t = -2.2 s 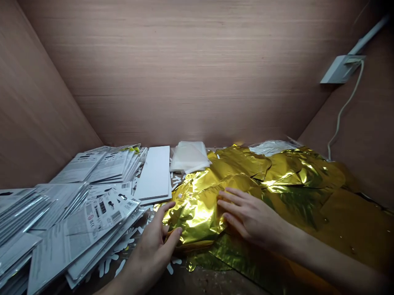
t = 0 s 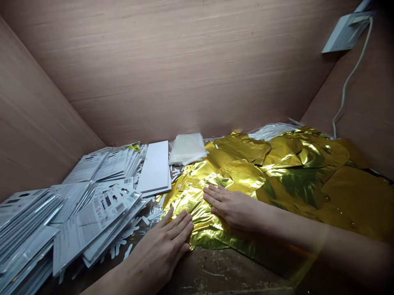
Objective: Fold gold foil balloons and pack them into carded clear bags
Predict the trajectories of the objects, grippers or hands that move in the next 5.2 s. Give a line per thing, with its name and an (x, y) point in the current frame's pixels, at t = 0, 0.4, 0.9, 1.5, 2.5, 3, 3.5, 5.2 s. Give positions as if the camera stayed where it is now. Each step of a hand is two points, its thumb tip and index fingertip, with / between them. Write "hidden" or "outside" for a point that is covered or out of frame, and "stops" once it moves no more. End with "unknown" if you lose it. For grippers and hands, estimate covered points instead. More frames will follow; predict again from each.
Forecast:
gold foil balloon: (197, 206) (194, 209) (194, 208) (194, 208) (204, 217) (200, 215) (205, 218) (226, 210)
left hand: (187, 243)/(203, 225) (156, 250)/(166, 240) (165, 220)/(158, 204) (160, 225)/(151, 212) (175, 239)/(187, 237) (190, 241)/(195, 237) (183, 263)/(193, 270) (239, 203)/(222, 202)
right hand: (212, 211)/(201, 197) (213, 210)/(202, 197) (214, 211)/(202, 197) (214, 211)/(202, 197) (194, 254)/(195, 256) (220, 191)/(219, 194) (220, 179)/(214, 159) (223, 171)/(218, 164)

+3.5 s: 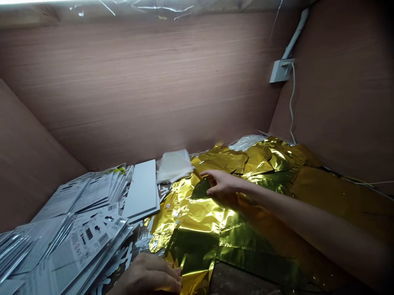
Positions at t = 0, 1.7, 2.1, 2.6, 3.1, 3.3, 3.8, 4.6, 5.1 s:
gold foil balloon: (196, 236) (216, 224) (215, 225) (211, 220) (214, 219) (216, 219) (216, 216) (218, 232) (220, 230)
left hand: (175, 292)/outside (225, 214)/(211, 216) (226, 212)/(209, 215) (175, 193)/(169, 175) (225, 260)/(222, 225) (229, 269)/(226, 229) outside/(238, 237) (213, 262)/(218, 266) (213, 259)/(220, 240)
right hand: (208, 193)/(200, 175) (209, 185)/(204, 179) (216, 202)/(209, 182) (215, 200)/(210, 180) (215, 200)/(208, 187) (216, 200)/(208, 186) (218, 208)/(223, 207) (220, 227)/(206, 221) (220, 212)/(214, 212)

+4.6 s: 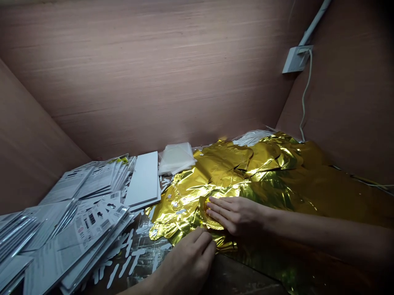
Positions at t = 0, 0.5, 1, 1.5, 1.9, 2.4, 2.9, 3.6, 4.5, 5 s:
left hand: (210, 252)/(216, 256) (211, 250)/(219, 232) (207, 248)/(216, 236) (215, 243)/(217, 242) (210, 233)/(212, 238) (217, 218)/(218, 217) (219, 253)/(228, 225) (219, 258)/(220, 249) (129, 205)/(122, 186) (131, 211)/(126, 183)
right hand: (219, 219)/(206, 213) (220, 205)/(213, 205) (225, 214)/(214, 212) (223, 216)/(232, 226) (226, 218)/(225, 222) (227, 213)/(223, 212) (229, 217)/(225, 214) (205, 215)/(213, 211) (205, 215)/(214, 214) (206, 216)/(217, 214)

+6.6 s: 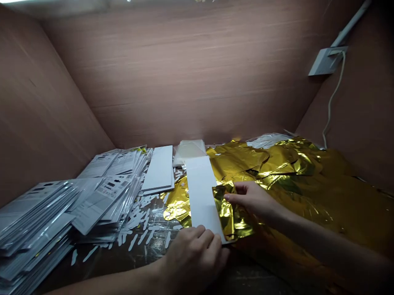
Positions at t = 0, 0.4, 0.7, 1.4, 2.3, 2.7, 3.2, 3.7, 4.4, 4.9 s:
gold foil balloon: (230, 211) (211, 221) (212, 220) (216, 220) (214, 220) (214, 222) (218, 236) hidden hidden hidden
white printed folding card: (203, 198) (203, 193) (203, 193) (203, 193) (203, 193) (202, 190) (221, 211) (217, 215) (216, 222) (204, 192)
left hand: (220, 244)/(214, 248) (211, 231)/(211, 207) (217, 241)/(212, 210) (214, 238)/(212, 209) (218, 237)/(215, 208) (218, 240)/(216, 211) (217, 238)/(218, 215) (211, 238)/(220, 221) (202, 209)/(199, 193) (188, 180)/(193, 180)
right hand: (222, 197)/(225, 198) (207, 207)/(207, 200) (216, 201)/(209, 202) (215, 200)/(209, 200) (214, 199)/(210, 199) (214, 186)/(214, 176) (220, 190)/(220, 196) (214, 196)/(216, 198) (214, 207)/(214, 195) (216, 194)/(210, 177)

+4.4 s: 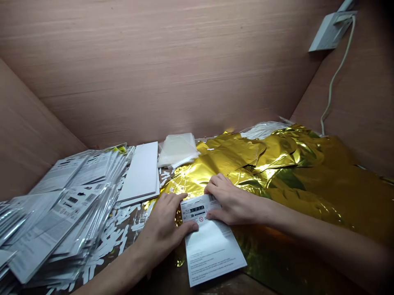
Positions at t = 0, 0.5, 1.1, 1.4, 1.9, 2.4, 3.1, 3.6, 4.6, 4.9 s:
white printed folding card: (211, 238) (194, 204) (178, 151) (179, 117) (223, 166) (204, 189) (184, 214) (187, 222) (189, 184) (190, 184)
left hand: (193, 221)/(189, 200) (172, 190)/(180, 187) (228, 244)/(227, 232) outside/(309, 228) (232, 224)/(245, 199) (174, 184)/(185, 182) (160, 221)/(173, 202) (141, 198)/(157, 212) (155, 195)/(155, 191) (164, 197)/(168, 186)
right hand: (208, 216)/(207, 201) (209, 206)/(201, 181) (196, 164)/(200, 162) (205, 136)/(210, 132) (248, 184)/(245, 179) (222, 180)/(228, 180) (199, 204)/(214, 211) (206, 205)/(217, 212) (205, 188)/(201, 207) (204, 191)/(201, 211)

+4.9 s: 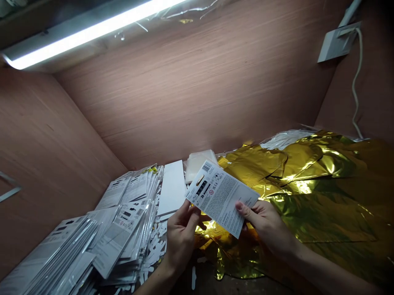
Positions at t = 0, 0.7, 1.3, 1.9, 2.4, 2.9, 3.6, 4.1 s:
white printed folding card: (222, 197) (222, 200) (220, 204) (220, 203) (219, 206) (241, 183) (228, 198) (223, 221)
clear plastic bag: hidden hidden hidden hidden hidden (203, 163) (183, 161) (191, 176)
left hand: (201, 210)/(202, 200) (203, 215)/(201, 202) (198, 213)/(197, 205) (203, 219)/(203, 208) (207, 222)/(207, 209) (197, 168)/(193, 171) (187, 163)/(188, 164) (193, 194)/(193, 188)
right hand: (236, 204)/(235, 223) (236, 207)/(237, 228) (232, 215)/(228, 233) (230, 213)/(231, 235) (232, 210)/(226, 225) (249, 188)/(247, 200) (241, 197)/(241, 213) (235, 216)/(233, 226)

